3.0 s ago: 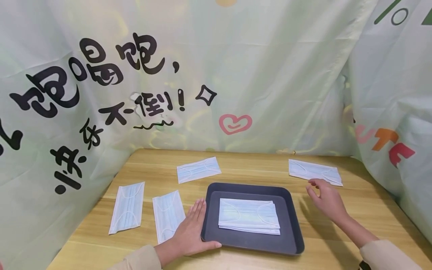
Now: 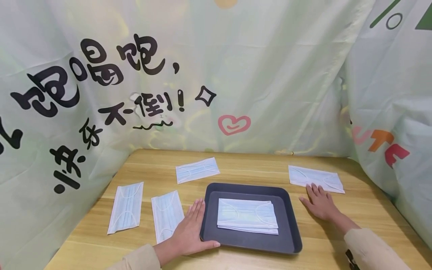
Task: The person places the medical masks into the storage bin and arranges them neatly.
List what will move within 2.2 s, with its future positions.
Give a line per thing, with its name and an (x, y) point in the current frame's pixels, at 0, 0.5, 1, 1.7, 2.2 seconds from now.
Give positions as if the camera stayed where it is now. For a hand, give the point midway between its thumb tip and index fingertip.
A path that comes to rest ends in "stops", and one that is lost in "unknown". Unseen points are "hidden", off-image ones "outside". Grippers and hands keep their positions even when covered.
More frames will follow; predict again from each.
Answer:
light blue medical mask: (316, 178) (318, 181) (319, 185) (320, 191) (321, 193)
right hand: (308, 192) (310, 195) (311, 199) (312, 207) (322, 198)

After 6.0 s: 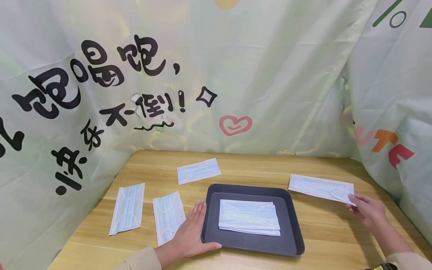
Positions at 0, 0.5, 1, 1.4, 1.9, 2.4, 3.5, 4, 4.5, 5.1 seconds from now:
light blue medical mask: hidden hidden (308, 190) (295, 195) (276, 200) (260, 203) (249, 214) stops

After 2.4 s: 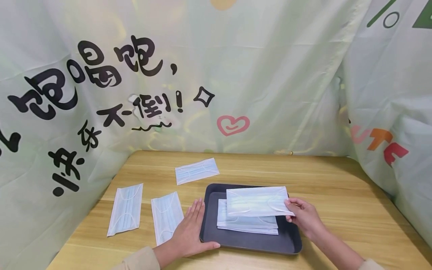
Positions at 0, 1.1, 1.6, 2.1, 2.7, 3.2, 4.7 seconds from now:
light blue medical mask: (258, 202) (247, 213) stops
right hand: (288, 204) (278, 215) (282, 218) (283, 213) (290, 225) stops

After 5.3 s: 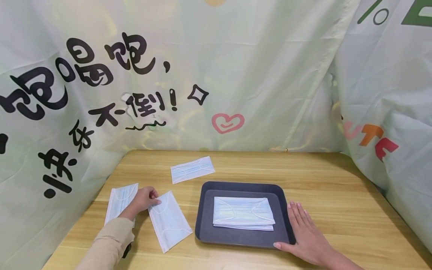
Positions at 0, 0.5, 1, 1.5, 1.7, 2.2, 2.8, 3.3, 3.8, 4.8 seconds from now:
light blue medical mask: (169, 221) (169, 223) (169, 220) (167, 217) (167, 213) (166, 200) (174, 193) (188, 190) (208, 198) (243, 203)
left hand: (161, 201) (159, 203) (158, 200) (157, 195) (156, 192) (150, 184) (154, 182) (166, 188) (184, 195) (220, 198)

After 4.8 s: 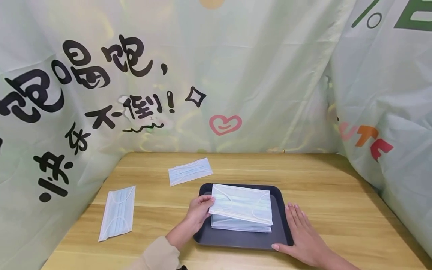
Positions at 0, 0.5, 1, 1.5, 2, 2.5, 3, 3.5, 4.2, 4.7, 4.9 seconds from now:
light blue medical mask: (190, 172) (190, 172) (190, 172) (190, 172) (190, 172) (190, 172) (190, 172) (190, 171) (187, 174) (183, 178) (183, 179)
left hand: (218, 200) (221, 207) (218, 212) (214, 209) (208, 196) (194, 186) (190, 185) (188, 190) (183, 194) (179, 199) (178, 201)

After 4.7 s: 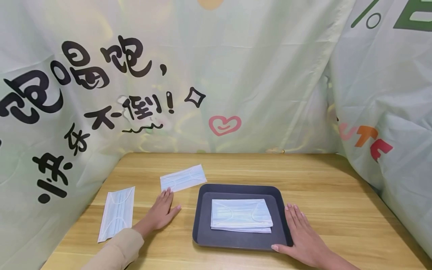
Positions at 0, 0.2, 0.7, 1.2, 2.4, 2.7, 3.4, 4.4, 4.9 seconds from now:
light blue medical mask: (183, 178) (182, 180) (181, 182) (181, 183) (181, 183) (178, 181) (174, 177) (178, 174) (198, 181)
left hand: (178, 200) (177, 201) (175, 201) (162, 185) (163, 190) (160, 186) (157, 177) (157, 173) (176, 180)

